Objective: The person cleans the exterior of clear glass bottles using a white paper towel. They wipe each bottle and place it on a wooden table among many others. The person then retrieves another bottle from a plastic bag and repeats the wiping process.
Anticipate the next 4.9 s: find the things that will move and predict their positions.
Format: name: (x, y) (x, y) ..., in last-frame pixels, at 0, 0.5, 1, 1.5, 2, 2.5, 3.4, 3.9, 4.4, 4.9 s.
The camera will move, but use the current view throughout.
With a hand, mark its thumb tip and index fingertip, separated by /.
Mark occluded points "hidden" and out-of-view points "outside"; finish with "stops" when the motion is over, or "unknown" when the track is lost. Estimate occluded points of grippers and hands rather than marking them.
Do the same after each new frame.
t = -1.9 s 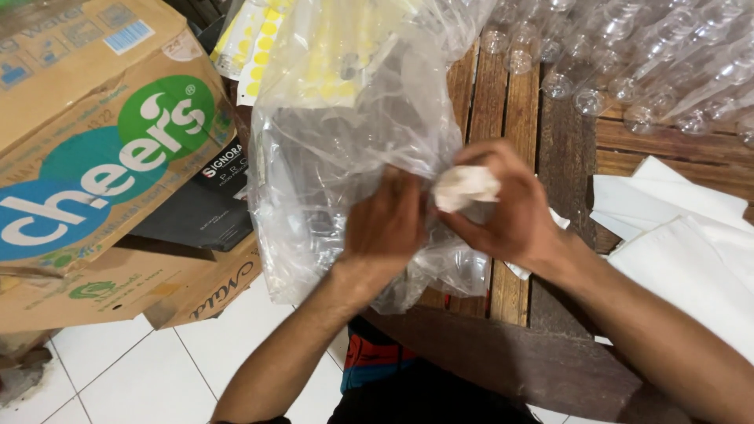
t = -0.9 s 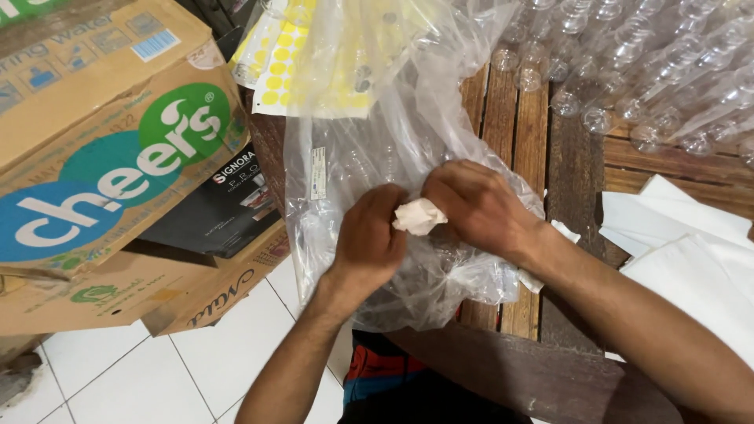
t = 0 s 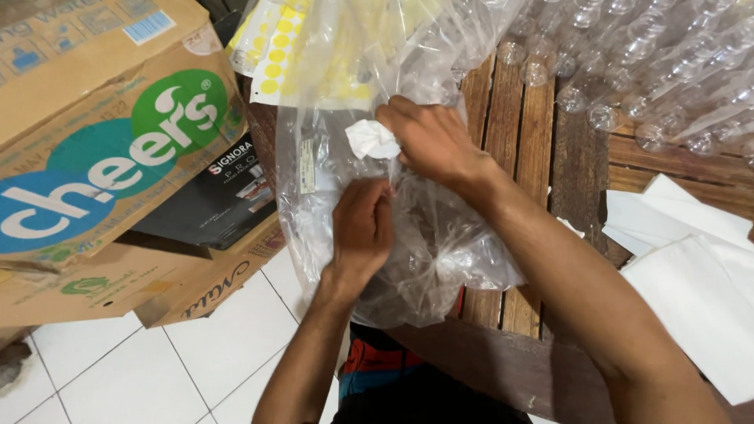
large clear plastic bag: (379, 153) (375, 156) (382, 157) (380, 147) (372, 135) (375, 134) (389, 157) (380, 160) stops
crumpled white paper towel: (372, 140) (373, 125) (405, 126) (431, 157) (451, 154) (448, 169) (476, 161) (612, 128) (638, 146) (633, 180)
clear bottle: hidden hidden hidden hidden hidden hidden (299, 138) (555, 149) (574, 137) (582, 142)
left hand: (380, 196)/(394, 196) (381, 197)/(392, 205) (364, 194)/(363, 174) (421, 191)/(418, 192) (395, 168)/(385, 166) (413, 156)/(407, 173) (296, 144)/(273, 94) (563, 204)/(555, 141) (604, 161)/(557, 111) (565, 169)/(567, 126)
right hand: (395, 143)/(388, 134) (395, 130)/(385, 121) (443, 129)/(422, 129) (437, 147)/(450, 159) (461, 153)/(464, 146) (449, 170)/(454, 165) (446, 202)/(450, 173) (527, 199)/(547, 149) (630, 169)/(622, 164) (639, 206)/(647, 163)

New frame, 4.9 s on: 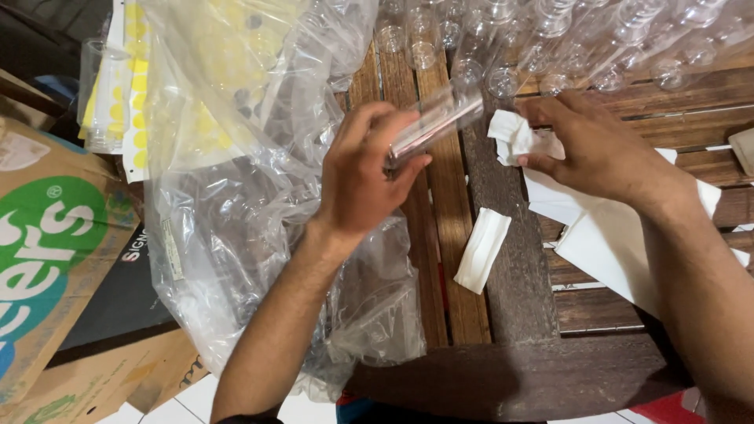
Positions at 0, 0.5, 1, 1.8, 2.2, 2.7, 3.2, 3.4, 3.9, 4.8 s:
crumpled white paper towel: (512, 137) (538, 129) stops
clear bottle: (430, 124) (398, 138) (422, 126) stops
folded paper towel strip: (482, 250) (482, 250) (473, 255) (452, 188) (455, 191) (451, 193) (452, 193) (454, 192) (453, 191) (449, 186)
left hand: (427, 154)/(408, 113) (425, 164)/(370, 99) (443, 165)/(410, 114) (409, 167)/(382, 155) (435, 220)/(429, 206) (435, 212)/(423, 213) (429, 203)/(432, 204) (429, 206)/(435, 207) (430, 204)/(431, 206) (432, 192)/(434, 201)
right hand: (522, 165)/(522, 114) (492, 223)/(464, 192) (477, 222)/(465, 217) (470, 174)/(459, 169) (472, 182)/(469, 170) (467, 204)/(464, 199) (469, 204)/(468, 199) (473, 205)/(470, 200) (473, 205)/(472, 203) (458, 197)/(465, 199)

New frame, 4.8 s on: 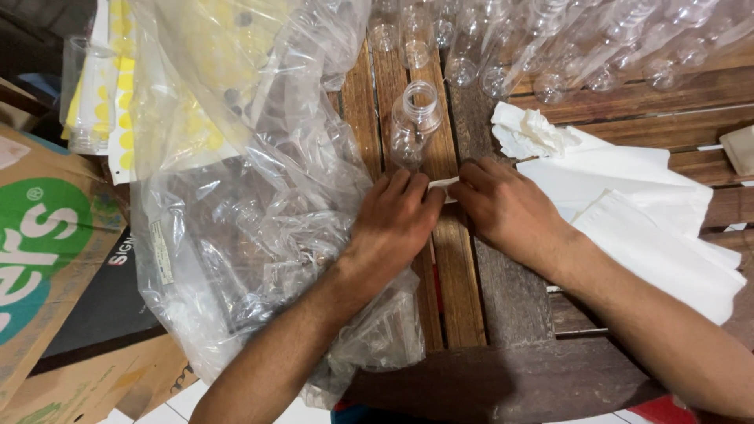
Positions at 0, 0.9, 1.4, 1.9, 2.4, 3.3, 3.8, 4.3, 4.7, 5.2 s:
folded paper towel strip: (444, 186) (444, 190) (445, 190) (442, 187) (444, 185) (445, 185) (444, 184) (441, 181) (441, 179) (461, 181)
left hand: (427, 192)/(429, 202) (430, 206)/(434, 204) (426, 200)/(429, 196) (429, 196)/(430, 199) (425, 188)/(426, 195) (426, 186)/(427, 190) (423, 181)/(427, 189) (425, 184)/(425, 186) (426, 182)/(427, 180) (434, 194)/(438, 184)
right hand: (453, 198)/(460, 199) (447, 200)/(449, 197) (452, 204)/(458, 204) (454, 206)/(454, 202) (456, 200)/(459, 195) (456, 194)/(462, 192) (453, 177)/(456, 180) (454, 181)/(454, 185) (460, 174)/(447, 176) (484, 172)/(466, 159)

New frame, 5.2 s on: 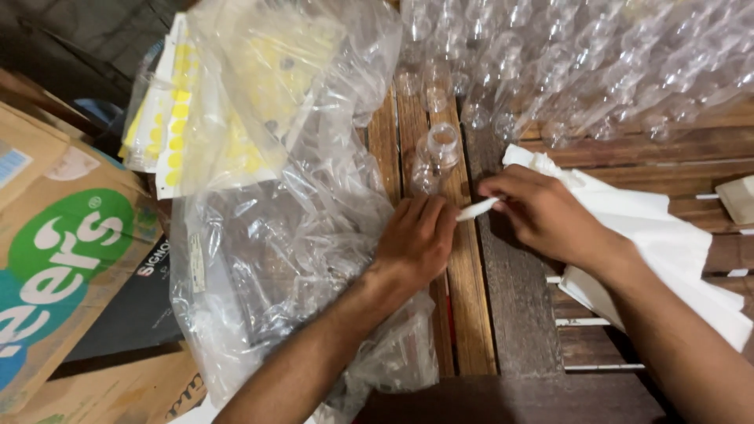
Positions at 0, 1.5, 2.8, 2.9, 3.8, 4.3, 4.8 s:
clear bottle: (435, 159) (441, 168) (404, 167) stops
folded paper towel strip: (474, 211) (459, 167) (388, 147) (391, 145) (398, 157) (402, 155) (396, 160)
left hand: (449, 221)/(453, 213) (417, 196)/(400, 155) (391, 161)/(402, 146) (391, 165)/(402, 158) (384, 169)/(399, 174) (389, 171)/(398, 173) (385, 167)/(405, 153)
right hand: (495, 204)/(479, 191) (507, 160)/(513, 159) (413, 250)/(404, 224) (417, 245)/(410, 223) (406, 253)/(399, 222) (415, 249)/(409, 220) (412, 259)/(403, 231)

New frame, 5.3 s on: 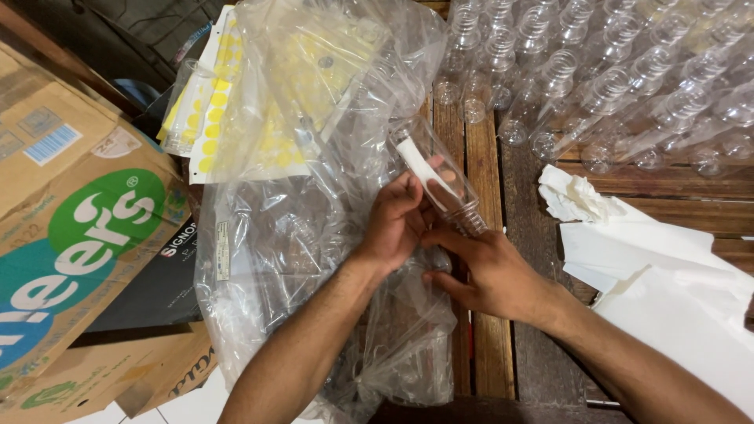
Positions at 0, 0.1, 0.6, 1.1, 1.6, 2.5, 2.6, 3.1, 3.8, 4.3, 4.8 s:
folded paper towel strip: (423, 168) (423, 167) (424, 163) (429, 164) (430, 164) (424, 163) (425, 163) (419, 166) (430, 154) (428, 161) (437, 159)
left hand: (417, 174)/(438, 158) (420, 175)/(439, 161) (437, 182)/(442, 162) (452, 190)/(452, 170) (441, 185)/(438, 173) (442, 185)/(436, 164) (442, 186)/(438, 162) (438, 187)/(442, 161) (454, 193)/(455, 165) (442, 182)/(442, 166) (456, 193)/(453, 171)
right hand: (431, 279)/(419, 246) (431, 276)/(418, 244) (425, 276)/(413, 249) (424, 269)/(417, 248) (430, 261)/(428, 244) (424, 255)/(426, 229) (424, 258)/(426, 231) (416, 263)/(414, 233) (421, 256)/(426, 234) stops

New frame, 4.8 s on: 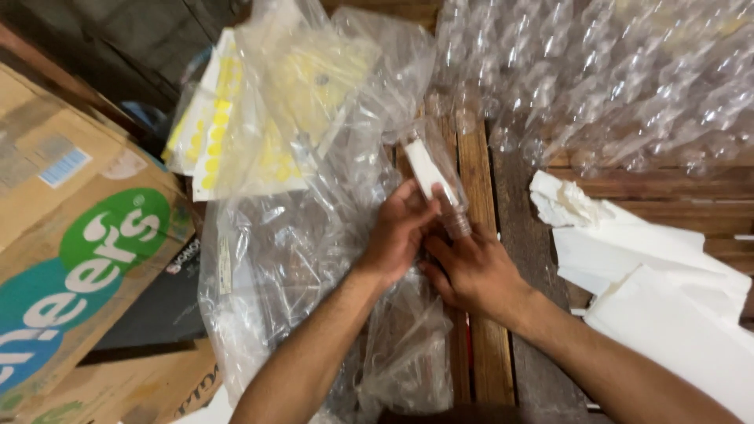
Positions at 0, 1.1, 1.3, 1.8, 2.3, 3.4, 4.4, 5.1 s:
clear bottle: (434, 177) (429, 182) (428, 183) (426, 187) (426, 190) (440, 195) stops
folded paper towel strip: (426, 168) (419, 174) (417, 175) (416, 181) (411, 179) (427, 185) (425, 176) (429, 176)
left hand: (445, 200)/(443, 179) (437, 195)/(433, 181) (432, 196)/(427, 185) (418, 202)/(423, 179) (431, 199)/(430, 185) (426, 206)/(450, 187) (445, 209)/(436, 187) (441, 210)/(436, 185)
right hand: (412, 264)/(418, 244) (413, 263)/(420, 240) (413, 263)/(418, 240) (414, 264)/(419, 244) (410, 260)/(412, 240) (436, 277)/(435, 267) (430, 271)/(429, 248) (419, 268)/(419, 244)

